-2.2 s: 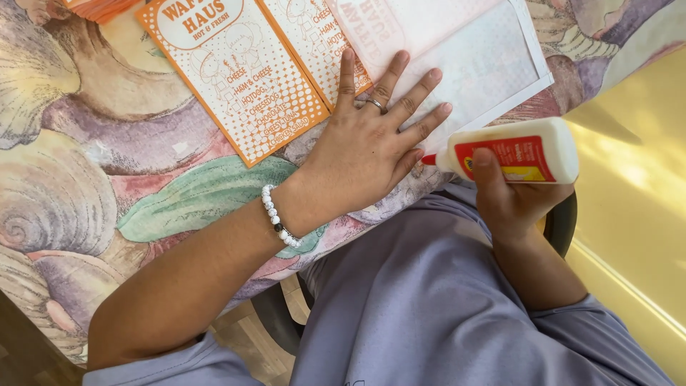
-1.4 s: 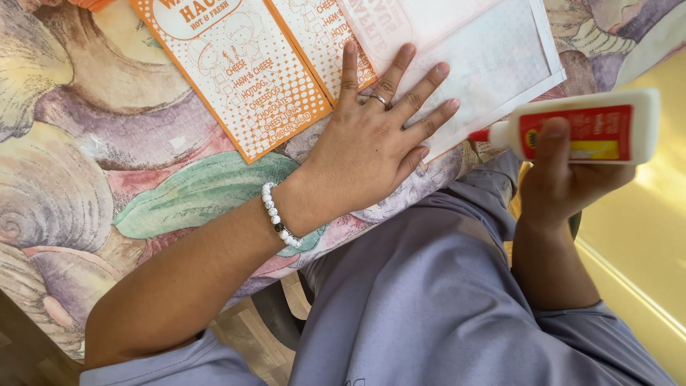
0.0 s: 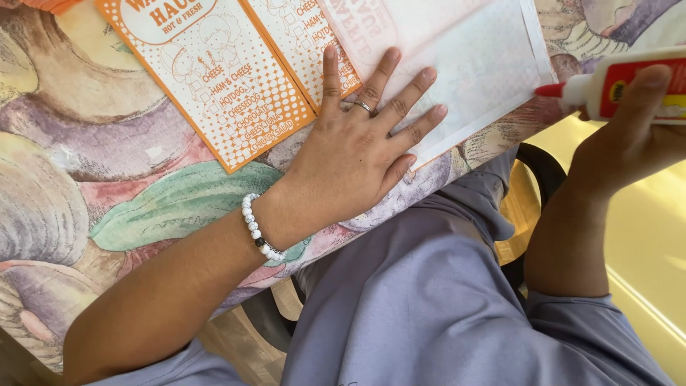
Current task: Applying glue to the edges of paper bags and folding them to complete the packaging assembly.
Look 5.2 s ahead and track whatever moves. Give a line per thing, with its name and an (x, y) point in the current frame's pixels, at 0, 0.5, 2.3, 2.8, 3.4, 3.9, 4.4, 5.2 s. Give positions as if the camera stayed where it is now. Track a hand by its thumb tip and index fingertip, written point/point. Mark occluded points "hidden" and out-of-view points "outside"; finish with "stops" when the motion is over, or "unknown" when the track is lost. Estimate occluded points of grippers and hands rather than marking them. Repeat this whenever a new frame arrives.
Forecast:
white glue bottle with red label: (643, 87) (637, 93) outside stops
orange and white Waffle Haus paper bag: (431, 43) (431, 43) (470, 89) (490, 141) (492, 138) (531, 221) (550, 233) (484, 245)
left hand: (418, 159)/(448, 111) (416, 160)/(446, 110) (428, 178)/(433, 161) (448, 268)/(416, 237) (436, 170)/(451, 121) (501, 216)/(500, 121) (473, 224)/(487, 212) (451, 216)/(438, 209)
right hand: (651, 72)/(668, 68) (650, 74)/(637, 92) unknown

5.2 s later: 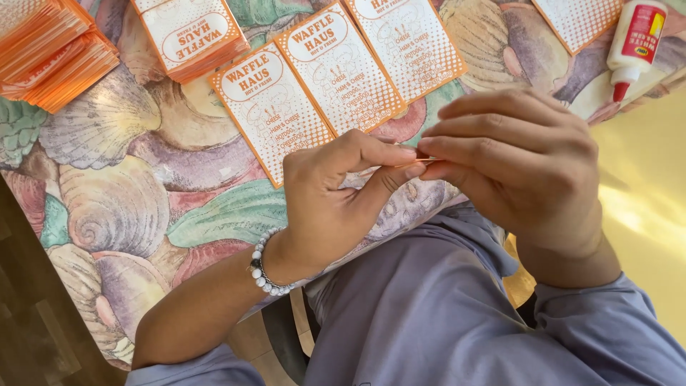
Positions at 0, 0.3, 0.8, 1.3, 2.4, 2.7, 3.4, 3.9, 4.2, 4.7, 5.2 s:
orange and white Waffle Haus paper bag: (426, 162) (441, 157) (433, 168) (448, 135) (458, 139) (470, 138) (468, 162) (478, 150) (478, 150) (480, 150) (555, 28)
left hand: (416, 167)/(408, 159) (398, 158)/(390, 151) (411, 153)/(407, 129) (381, 120)/(373, 111) (378, 119)/(374, 117) (388, 127)/(379, 123) (432, 201)/(443, 156) (423, 199)/(436, 161) (423, 201)/(438, 163) (436, 216)/(463, 183) (480, 282)/(468, 257)
right hand: (419, 168)/(426, 143) (470, 159)/(482, 120) (460, 178)/(483, 82) (516, 124)/(607, 54) (548, 114)/(620, 52) (548, 103)/(586, 67) (474, 142)/(453, 137) (531, 102)/(515, 101) (505, 141)/(457, 128) (515, 186)/(570, 144) (588, 12)/(610, 3)

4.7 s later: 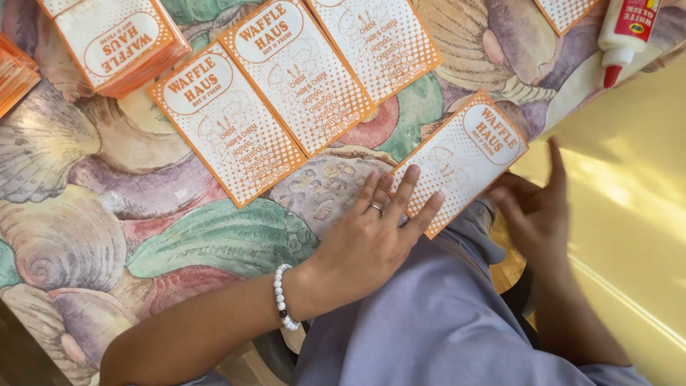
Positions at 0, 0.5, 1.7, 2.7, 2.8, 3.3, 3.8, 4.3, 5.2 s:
white glue bottle with red label: (631, 21) (631, 21) (631, 21) (631, 21) (631, 21) (631, 21) (636, 7) (547, 153) (468, 172)
orange and white Waffle Haus paper bag: (456, 164) (542, 5) outside outside outside outside outside outside hidden
orange and white Waffle Haus paper bag: (375, 34) (375, 34) (397, 13) (409, 55) (404, 48) (425, 64) (442, 86) (434, 82) (432, 85)
left hand: (412, 233)/(440, 196) (440, 380)/(428, 342) (249, 138)/(250, 139) (406, 109)/(426, 82) (404, 110)/(426, 67) (397, 141)/(422, 102) (409, 155)/(427, 114) (409, 159)/(421, 110) (412, 166)/(419, 110)
right hand: (499, 187)/(558, 138) outside (416, 49)/outside (457, 135)/(435, 81) (463, 121)/(437, 75) (594, 15)/(612, 14) (613, 7)/(631, 11) (518, 133)/(581, 107) (445, 160)/(516, 156)

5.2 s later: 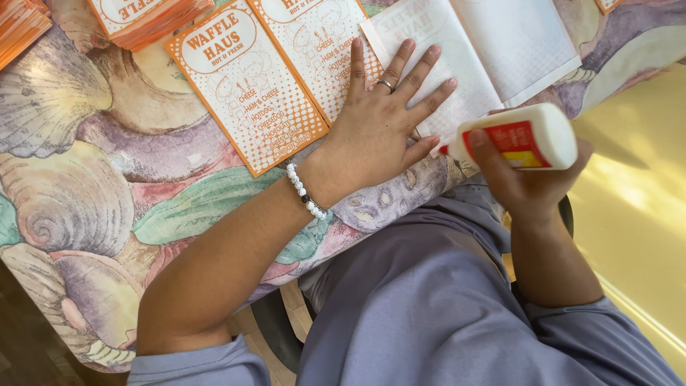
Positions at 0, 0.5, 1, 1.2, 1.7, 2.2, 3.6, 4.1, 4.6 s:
white glue bottle with red label: (514, 139) (525, 135) (541, 123) (557, 115) (577, 98) (569, 105) (682, 103) outside outside
orange and white Waffle Haus paper bag: (474, 48) (474, 48) (474, 48) (474, 48) (474, 48) (474, 48) (469, 70) (461, 79) (452, 84)
left hand: (442, 142)/(455, 82) (443, 142)/(455, 84) (443, 142)/(455, 83) (444, 141)/(456, 82) (444, 140)/(456, 82) (444, 140)/(455, 82) (459, 135)/(454, 95) (432, 54)/(410, 23) (455, 78)/(451, 9)
right hand: (476, 138)/(556, 134) (500, 126)/(579, 123) (515, 116)/(591, 125) (531, 104)/(600, 113) (551, 89)/(617, 96) (543, 98)/(591, 95) (672, 106)/(671, 99) (675, 117)/(677, 114) (680, 119)/outside

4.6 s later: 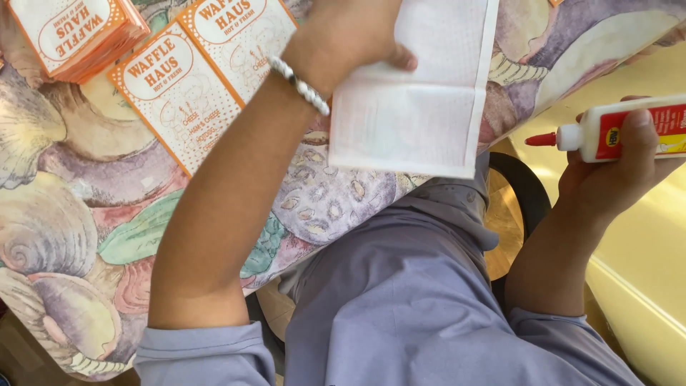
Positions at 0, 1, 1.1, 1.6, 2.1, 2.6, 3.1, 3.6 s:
white glue bottle with red label: (638, 129) (583, 118) (520, 133) (461, 138) (453, 144) (451, 144) (498, 116) (523, 100)
orange and white Waffle Haus paper bag: (415, 84) (375, 50) (370, 55) stops
left hand: (410, 81)/(399, 9) (354, 46)/outside (376, 124)/(393, 81) (360, 148)/(379, 108) (360, 150)/(379, 109) (360, 148)/(379, 110) stops
right hand: (637, 116)/(650, 111) (555, 107)/(594, 95) (492, 125)/(521, 110) (429, 122)/(447, 118) (425, 130)/(445, 127) (422, 128)/(446, 131) (473, 99)/(514, 98) (502, 84)/(555, 76)

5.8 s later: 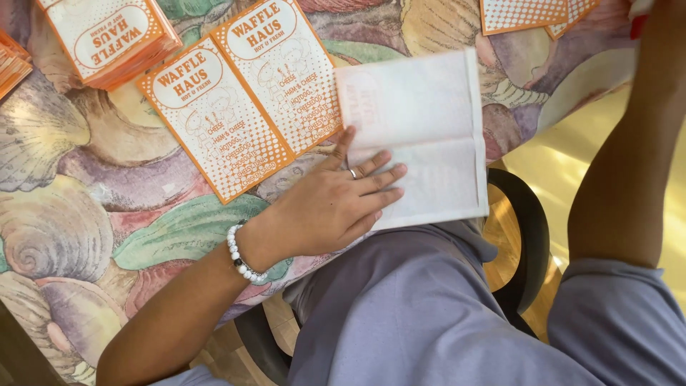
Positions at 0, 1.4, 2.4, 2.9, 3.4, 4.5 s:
orange and white Waffle Haus paper bag: (413, 142) (417, 226) (469, 178) (452, 158) (440, 160) (417, 129)
left hand: (383, 210)/(401, 194) (400, 229)/(408, 196) (432, 198)/(402, 194) (390, 173)/(375, 154) (382, 170)/(378, 157) (339, 131)/(326, 126)

